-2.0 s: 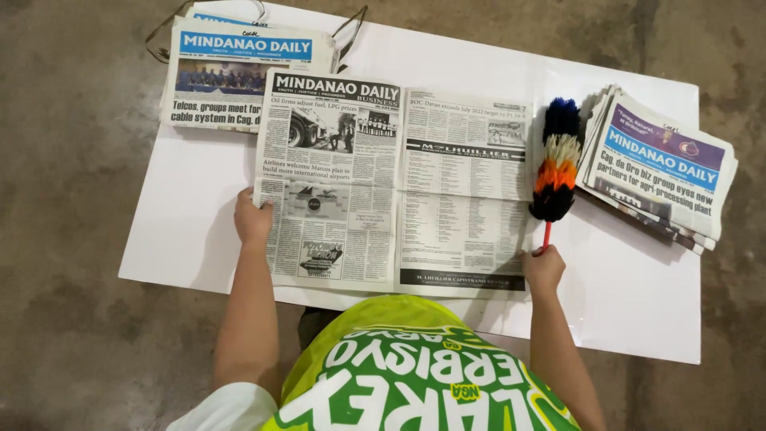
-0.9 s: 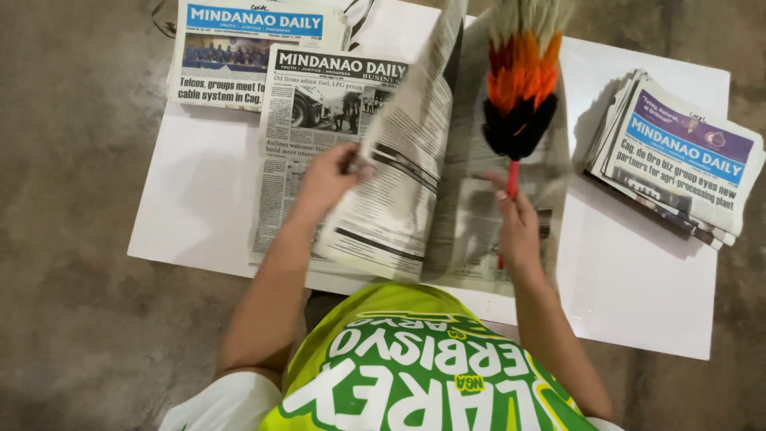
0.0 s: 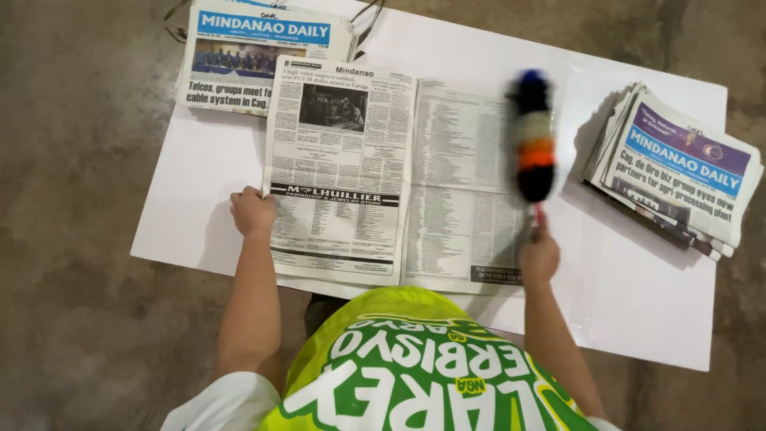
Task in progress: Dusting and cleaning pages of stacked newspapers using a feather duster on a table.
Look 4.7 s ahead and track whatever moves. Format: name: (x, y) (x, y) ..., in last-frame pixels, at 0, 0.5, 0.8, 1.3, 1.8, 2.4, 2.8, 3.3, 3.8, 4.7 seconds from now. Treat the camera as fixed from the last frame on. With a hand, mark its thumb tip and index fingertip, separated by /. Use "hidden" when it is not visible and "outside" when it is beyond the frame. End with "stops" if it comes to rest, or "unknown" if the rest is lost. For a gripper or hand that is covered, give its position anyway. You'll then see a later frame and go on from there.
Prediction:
multicolored feather duster with red handle: (535, 156) (482, 202) (568, 184) (583, 175) (627, 97) (623, 150) (373, 204) (560, 196) (565, 133) (395, 207)
Mindanao Daily newspaper with 'CDO Mayor Klarex Uy' headline: (407, 184) (411, 182) (408, 182) (409, 178) (415, 184) (411, 185) (403, 185) (405, 190) (428, 187) (401, 184)
left hand: (270, 196)/(260, 199) (287, 199)/(275, 200) (283, 171)/(273, 159) (293, 193)/(253, 156) (458, 182)/(453, 152) (289, 163)/(276, 156) (265, 196)/(256, 196) (282, 175)/(257, 171) (314, 183)/(301, 172) (352, 201)/(336, 181)
right hand: (532, 231)/(541, 211) (524, 277)/(522, 255) (521, 262)/(546, 265) (522, 256)/(540, 254) (510, 220)/(553, 222) (553, 214)/(541, 219) (442, 255)/(427, 235) (505, 258)/(529, 264) (507, 224)/(519, 221) (435, 269)/(434, 253)

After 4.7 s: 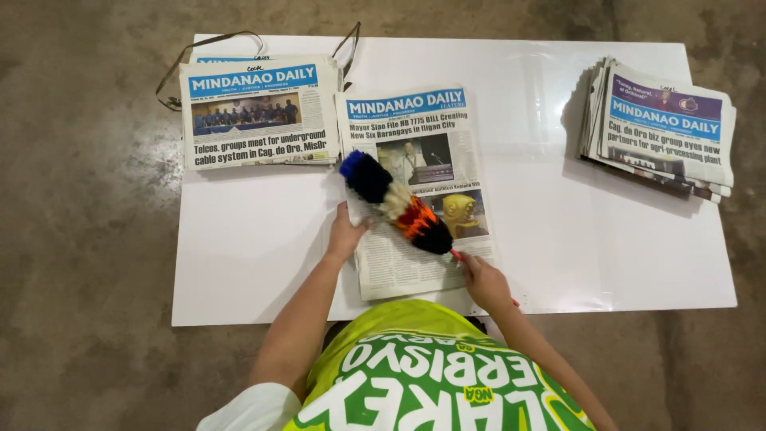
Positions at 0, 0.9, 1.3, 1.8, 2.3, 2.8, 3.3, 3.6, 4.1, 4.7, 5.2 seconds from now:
multicolored feather duster with red handle: (413, 217) (614, 170) (447, 205) (581, 140) (644, 176) (754, 84) (584, 153) (609, 143) (606, 158) (465, 182) (485, 178)
Mindanao Daily newspaper with 'CDO Mayor Klarex Uy' headline: (414, 194) (458, 158) (450, 200) (591, 83) (599, 125) (635, 112) (629, 127) (617, 130) (618, 154) stops
Mindanao Daily newspaper with 'Telcos, groups meet' headline: (260, 114) (260, 114) (260, 114) (260, 114) (260, 114) (260, 114) (260, 114) (260, 114) (260, 114) (260, 114) (224, 134)
left hand: (371, 220)/(351, 203) (375, 215)/(391, 202) (370, 244)/(386, 235) (437, 127)/(420, 122) (585, 215)/(580, 187) (532, 179)/(551, 147) (520, 182)/(520, 158) (515, 179)/(515, 162) (457, 192)/(465, 171) (274, 177)/(263, 158) (280, 162)/(276, 163)
right hand: (464, 269)/(460, 254) (576, 241)/(572, 229) (500, 250)/(495, 234) (574, 233)/(563, 233) (621, 235)/(604, 233) (659, 173)/(677, 155) (619, 216)/(620, 203) (619, 227)/(617, 217) (558, 235)/(562, 222) (476, 256)/(479, 235) (487, 250)/(491, 236)

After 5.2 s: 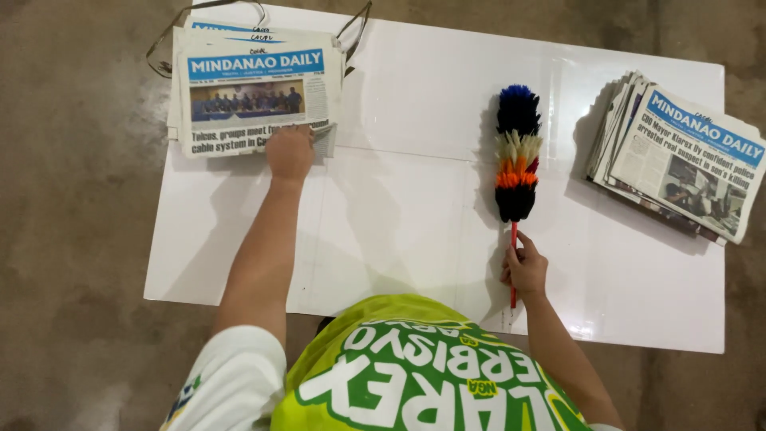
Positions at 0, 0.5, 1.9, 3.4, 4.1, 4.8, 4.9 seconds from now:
multicolored feather duster with red handle: (516, 175) (525, 173) (414, 196) (409, 186) (525, 198) (459, 245) (480, 225)
Mindanao Daily newspaper with 'Telcos, groups meet' headline: (257, 99) (308, 141) (422, 213) (434, 177) (443, 168) stops
left hand: (307, 136)/(303, 137) (361, 169)/(359, 174) (355, 208)/(343, 190) (396, 227)/(392, 199) (388, 213)/(390, 154) (379, 210)/(391, 160) (381, 213)/(392, 159)
right hand: (510, 248)/(514, 234) (517, 246)/(521, 237) (447, 265)/(451, 257) (460, 244)/(452, 230) (555, 270)/(550, 253) (527, 282)/(513, 271) (537, 278)/(531, 270)

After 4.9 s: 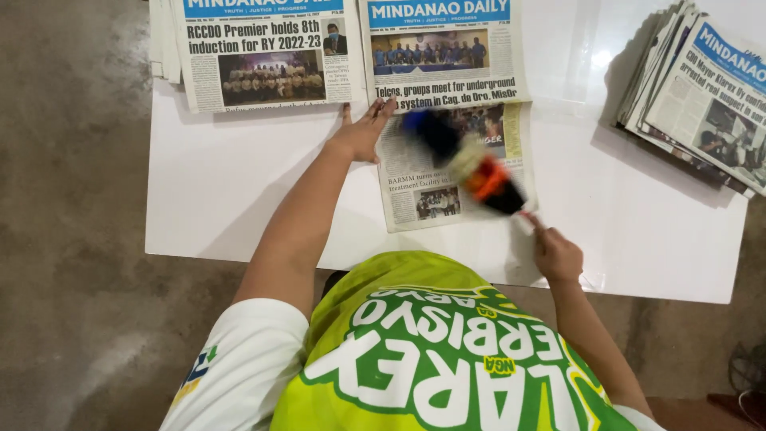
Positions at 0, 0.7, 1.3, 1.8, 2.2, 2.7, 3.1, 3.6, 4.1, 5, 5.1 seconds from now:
multicolored feather duster with red handle: (482, 177) (550, 115) (591, 111) (625, 119) (358, 173) (535, 95) (578, 89) (505, 120) (600, 99) (748, 14) (711, 11)
Mindanao Daily newspaper with 'Telcos, groups meet' headline: (450, 108) (442, 102) (439, 109) (426, 108) (416, 122) (419, 117) (428, 106) (429, 102) (428, 102) (433, 107) (431, 111)
left hand: (378, 162)/(390, 101) (435, 144)/(439, 145) (455, 134)/(457, 134) (274, 156)/(257, 130) (288, 172)/(284, 162) (287, 154)/(287, 143) (303, 146)/(298, 130) (304, 146)/(299, 130) (305, 145)/(299, 130) (432, 113)/(438, 100) (476, 103)/(480, 88)
right hand: (538, 233)/(532, 225) (501, 202)/(518, 206) (493, 186)/(511, 200) (552, 194)/(567, 208) (438, 222)/(421, 196) (533, 184)/(528, 181) (547, 179)/(559, 147) (522, 212)/(521, 186) (560, 193)/(572, 194) (591, 127)/(616, 145) (530, 143)/(574, 151)

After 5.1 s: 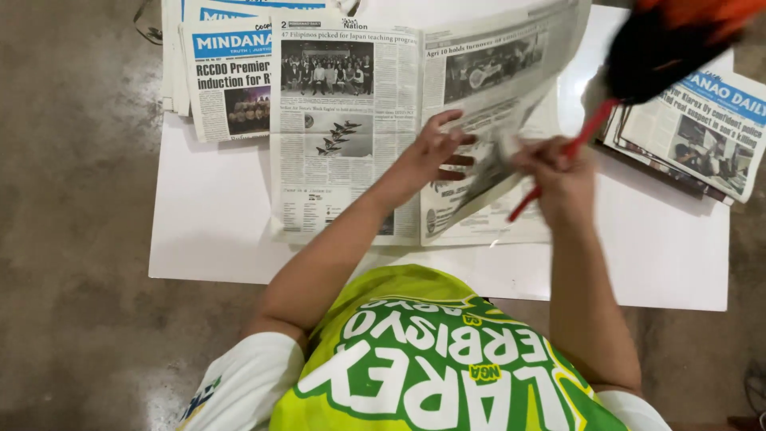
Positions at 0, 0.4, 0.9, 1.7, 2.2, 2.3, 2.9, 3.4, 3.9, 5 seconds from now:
multicolored feather duster with red handle: (670, 36) (606, 53) (360, 182) (434, 175) (602, 140) (632, 131) (440, 146) (536, 73) (381, 156) (584, 126)
left hand: (460, 125)/(465, 112) (332, 140)/(319, 132) (273, 192)/(264, 188) (282, 175)/(266, 173) (295, 169)/(273, 157) (291, 165)/(267, 148) (467, 164)/(475, 149) (325, 143)/(314, 143) (293, 180)/(278, 178) (291, 178)/(278, 182)
right hand: (516, 160)/(557, 166) (546, 153)/(527, 166) (439, 222)/(429, 212) (498, 231)/(494, 224) (557, 227)/(570, 227) (569, 220)/(580, 223) (497, 189)/(499, 196) (502, 169)/(490, 177) (452, 214)/(440, 197) (539, 200)/(554, 204)

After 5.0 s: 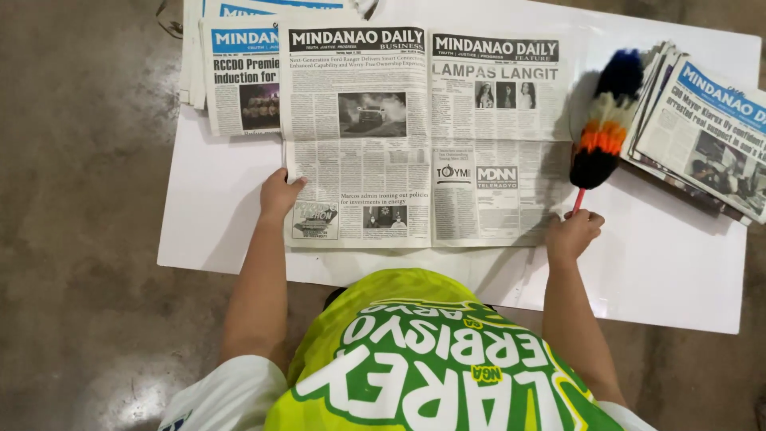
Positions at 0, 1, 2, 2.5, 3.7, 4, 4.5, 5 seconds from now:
multicolored feather duster with red handle: (603, 139) (612, 61) (667, 84) (367, 174) (608, 152) (669, 102) (636, 80) outside
Mindanao Daily newspaper with 'Telcos, groups meet' headline: (431, 139) (397, 140) (429, 145) stops
left hand: (305, 181)/(291, 184) (515, 180)/(515, 161) (287, 180)/(286, 189) (287, 183)/(286, 188) (284, 178)/(262, 163) (317, 148)/(302, 130) (544, 178)/(538, 142) (457, 162)/(443, 158)
right hand: (553, 211)/(569, 217) (512, 195)/(553, 198) (598, 169)/(602, 180) (442, 228)/(429, 211) (558, 229)/(572, 228) (567, 201)/(599, 205) (530, 196)/(562, 201) (596, 204)/(627, 215)

